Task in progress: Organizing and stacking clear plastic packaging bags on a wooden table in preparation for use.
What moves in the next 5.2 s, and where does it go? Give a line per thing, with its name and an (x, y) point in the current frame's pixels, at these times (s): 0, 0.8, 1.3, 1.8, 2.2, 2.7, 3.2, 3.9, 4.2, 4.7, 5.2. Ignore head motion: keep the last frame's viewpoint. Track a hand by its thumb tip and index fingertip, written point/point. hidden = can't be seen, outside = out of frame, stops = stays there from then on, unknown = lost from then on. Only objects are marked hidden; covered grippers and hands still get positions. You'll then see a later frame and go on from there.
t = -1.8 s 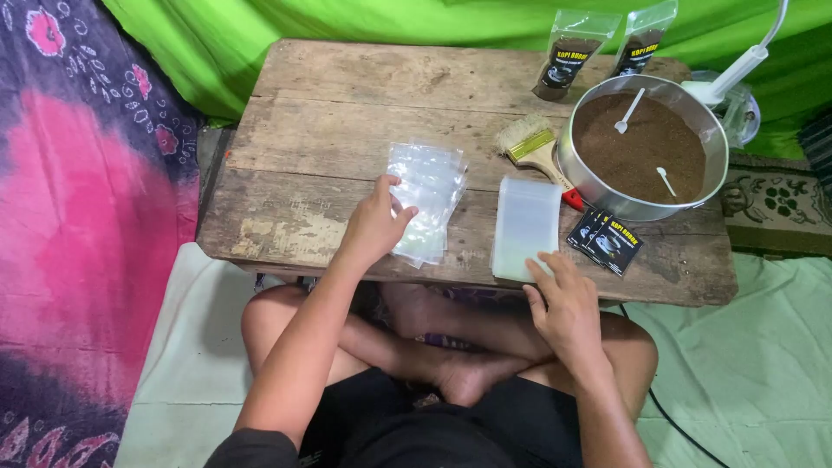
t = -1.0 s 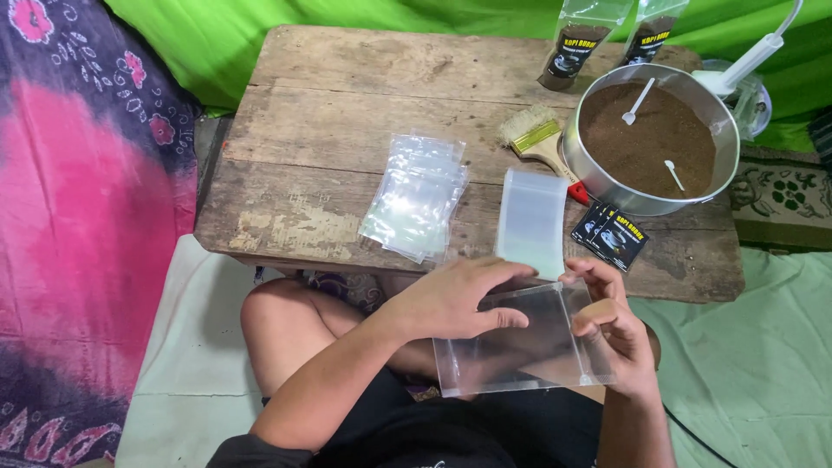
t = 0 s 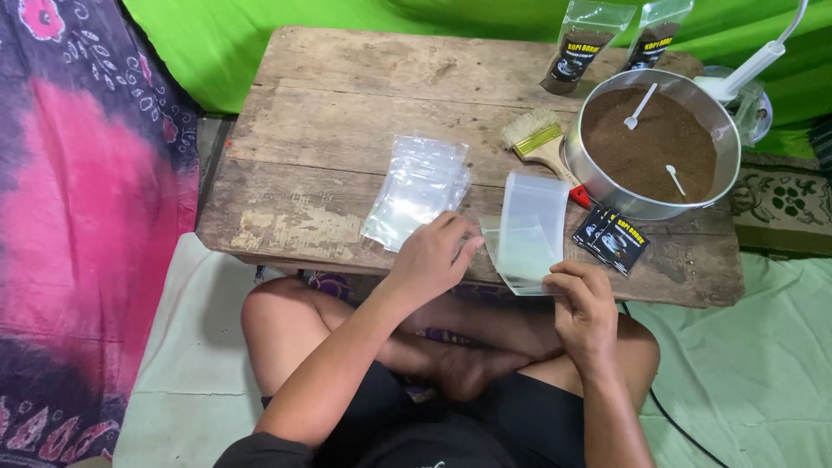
clear plastic bag: (523, 252) (423, 203) (412, 195) hidden hidden hidden hidden hidden hidden hidden hidden
clear plastic bag: hidden (528, 226) (510, 323) (440, 213) (420, 200) (420, 200) hidden hidden hidden hidden hidden
clear plastic bag: hidden hidden (530, 222) (530, 222) (529, 229) (525, 243) (438, 202) (413, 202) stops
clear plastic bag: hidden hidden hidden hidden hidden hidden (531, 225) (525, 231) (532, 231) (499, 256) (501, 302)
left hand: (479, 240)/(476, 237) (419, 207)/(406, 182) (518, 298)/(529, 238) (413, 192)/(413, 166) (424, 211)/(421, 182) (501, 256)/(495, 261) (410, 201)/(411, 211) (498, 273)/(491, 278) (494, 270)/(495, 261) (481, 271)/(480, 239) (470, 296)/(477, 272)
right hand: (552, 283)/(544, 282) (528, 272)/(526, 266) (557, 314)/(545, 326) (537, 279)/(542, 253) (532, 279)/(531, 271) (541, 287)/(526, 283) (525, 283)/(528, 258) (529, 286)/(525, 281) (528, 290)/(525, 285) (530, 332)/(520, 308) (559, 297)/(568, 271)

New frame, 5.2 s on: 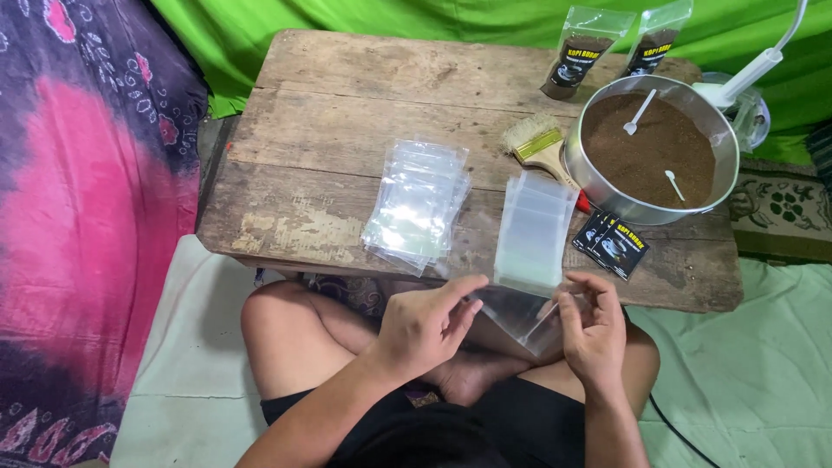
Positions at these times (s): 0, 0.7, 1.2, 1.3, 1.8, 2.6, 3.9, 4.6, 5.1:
clear plastic bag: (504, 306) (438, 218) (418, 205) (418, 205) hidden hidden hidden hidden hidden
clear plastic bag: (534, 233) (534, 233) (536, 232) (533, 233) (438, 203) (409, 201) hidden hidden hidden
clear plastic bag: hidden hidden hidden hidden (532, 229) (504, 335) (413, 208) hidden hidden
clear plastic bag: hidden hidden hidden hidden hidden (528, 227) (529, 235) (415, 205) (415, 205)
left hand: (475, 299)/(482, 275) (411, 200)/(406, 176) (471, 265)/(475, 264) (490, 273)/(499, 287) (403, 214)/(405, 212) (489, 288)/(502, 265) (494, 279)/(492, 278) (505, 273)/(499, 264) (504, 272)/(495, 250)
right hand: (562, 301)/(572, 276) (524, 295)/(537, 262) (539, 283)/(531, 274) (539, 291)/(532, 280) (525, 287)/(532, 259) (556, 333)/(540, 344) (539, 288)/(536, 282) stops

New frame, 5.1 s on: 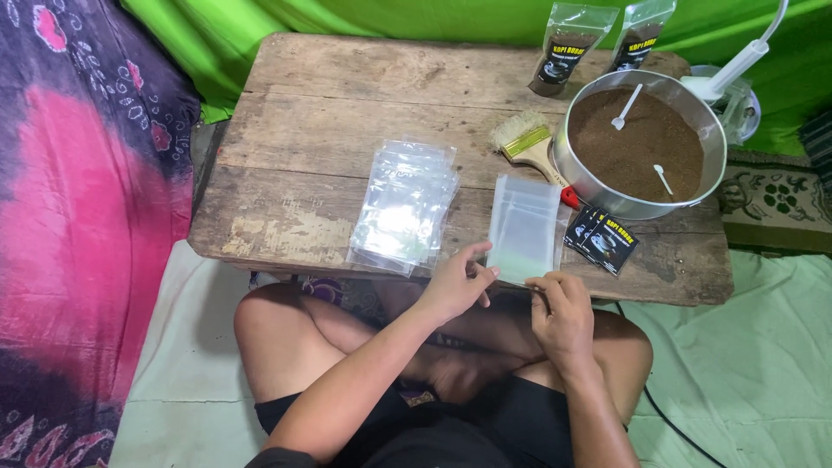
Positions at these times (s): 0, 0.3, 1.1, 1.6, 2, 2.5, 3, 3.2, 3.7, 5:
clear plastic bag: (524, 234) (525, 239) (405, 206) (405, 206) (405, 206) hidden hidden hidden hidden hidden
clear plastic bag: hidden hidden (522, 232) (530, 262) (503, 304) (413, 211) (404, 205) (404, 205) hidden hidden
clear plastic bag: hidden hidden hidden hidden (533, 284) (525, 301) (473, 338) (431, 264) (409, 204) hidden
clear plastic bag: hidden hidden hidden hidden hidden hidden (518, 229) (518, 229) (519, 230) (405, 203)
left hand: (495, 271)/(486, 248) (476, 259)/(488, 264) (389, 237)/(388, 213) (484, 279)/(485, 281) (481, 288)/(491, 288) (389, 210)/(375, 184) (468, 313)/(466, 307) (406, 248)/(412, 242) (403, 230)/(404, 216) (437, 243)/(440, 235)
right hand: (533, 287)/(527, 282) (558, 293)/(551, 285) (534, 285)/(527, 278) (569, 312)/(562, 308) (546, 328)/(577, 266) (536, 303)/(541, 273) (504, 322)/(499, 310) (549, 279)/(546, 275) (518, 277)/(518, 271) (539, 281)/(534, 280)

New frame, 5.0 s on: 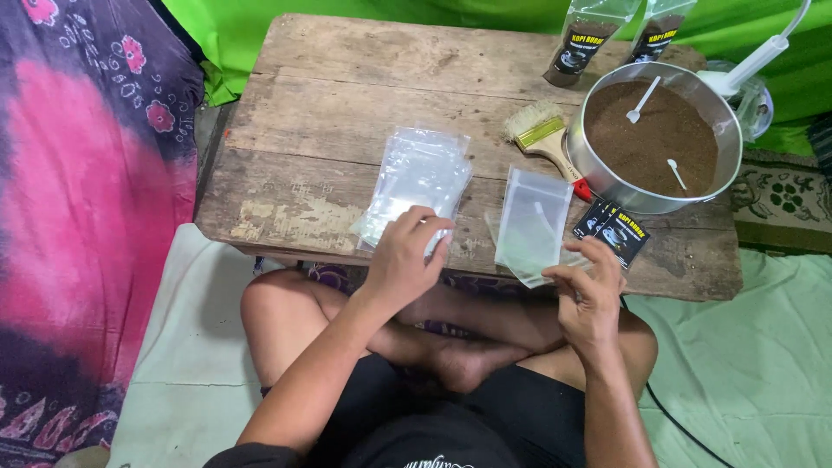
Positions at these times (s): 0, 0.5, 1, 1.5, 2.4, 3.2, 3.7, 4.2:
clear plastic bag: (530, 243) (490, 323) (425, 199) (416, 196) hidden hidden hidden hidden
clear plastic bag: hidden (532, 220) (533, 224) (533, 232) (414, 192) hidden hidden hidden
clear plastic bag: hidden hidden hidden hidden (526, 237) (454, 247) (411, 196) (411, 196)
clear plastic bag: hidden hidden hidden hidden hidden (536, 225) (518, 250) (507, 248)
left hand: (447, 234)/(450, 226) (494, 291)/(490, 285) (408, 192)/(400, 168) (487, 261)/(494, 275) (466, 256)/(472, 247) (434, 217)/(434, 220) (425, 219)/(420, 193) (474, 265)/(480, 237)
right hand: (549, 274)/(544, 273) (548, 293)/(553, 256) (528, 273)/(528, 262) (549, 278)/(539, 264) (539, 274)/(536, 269) (542, 280)/(550, 248) (530, 283)/(531, 280) (517, 308)/(516, 282)

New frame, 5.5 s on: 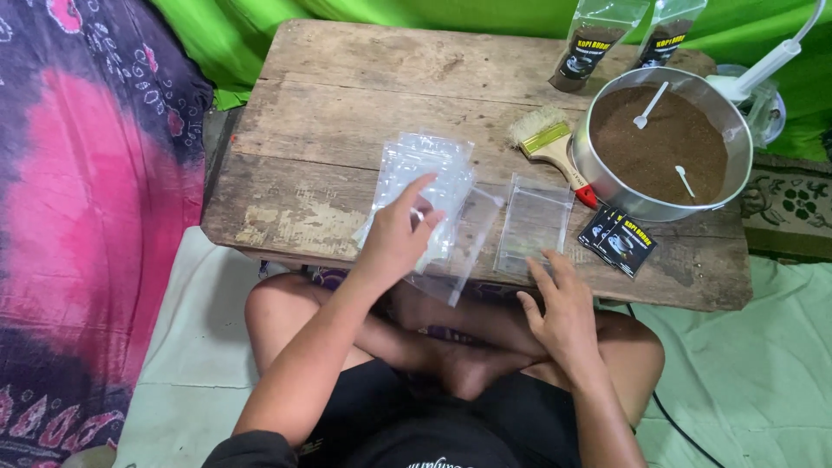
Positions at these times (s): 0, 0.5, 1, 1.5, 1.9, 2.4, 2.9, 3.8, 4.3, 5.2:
stack of clear plastic bags: (421, 198) (421, 198) (421, 198) (421, 198) (421, 198) (421, 198) (412, 201) (435, 185) (476, 218) (478, 211)
clear plastic bag: (454, 242) (409, 195) (409, 195) hidden hidden hidden hidden hidden hidden hidden
clear plastic bag: (533, 227) (523, 261) (540, 250) (417, 206) (408, 196) hidden hidden hidden hidden hidden
clear plastic bag: hidden (525, 225) (525, 225) (527, 234) (506, 314) (437, 262) hidden hidden hidden hidden
left hand: (440, 214)/(430, 175) (474, 254)/(488, 234) (490, 293)/(483, 301) (384, 214)/(368, 185) (453, 309)/(454, 269) (415, 240)/(414, 237) (396, 200)/(377, 184) (418, 190)/(417, 160) (457, 217)/(476, 186) (465, 230)/(484, 178)
right hand: (519, 290)/(527, 258) (560, 279)/(540, 280) (567, 314)/(563, 299) (510, 298)/(522, 251) (543, 329)/(539, 328) (495, 223)/(493, 194) (435, 240)/(457, 244) (466, 220)/(503, 195) (479, 240)/(520, 183) (490, 236)/(538, 174)

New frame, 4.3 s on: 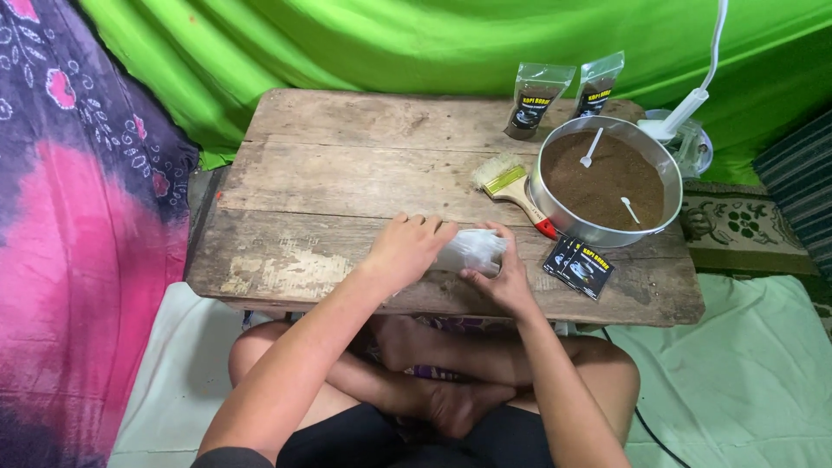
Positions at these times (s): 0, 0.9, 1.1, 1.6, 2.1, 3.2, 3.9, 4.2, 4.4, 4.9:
left hand: (432, 251)/(448, 223) (440, 263)/(455, 215) (444, 264)/(460, 214) (419, 266)/(417, 213) (421, 266)/(400, 219) (421, 255)/(407, 233) (422, 257)/(400, 211) (419, 258)/(407, 233) (420, 261)/(409, 232) (417, 261)/(407, 239)
right hand: (453, 271)/(487, 219) (463, 267)/(501, 210) (459, 269)/(497, 207) (458, 261)/(478, 230) (463, 273)/(495, 210) (476, 271)/(497, 210) (433, 264)/(442, 212) (517, 208)/(526, 168) (523, 230)/(509, 208) (516, 235)/(475, 221)

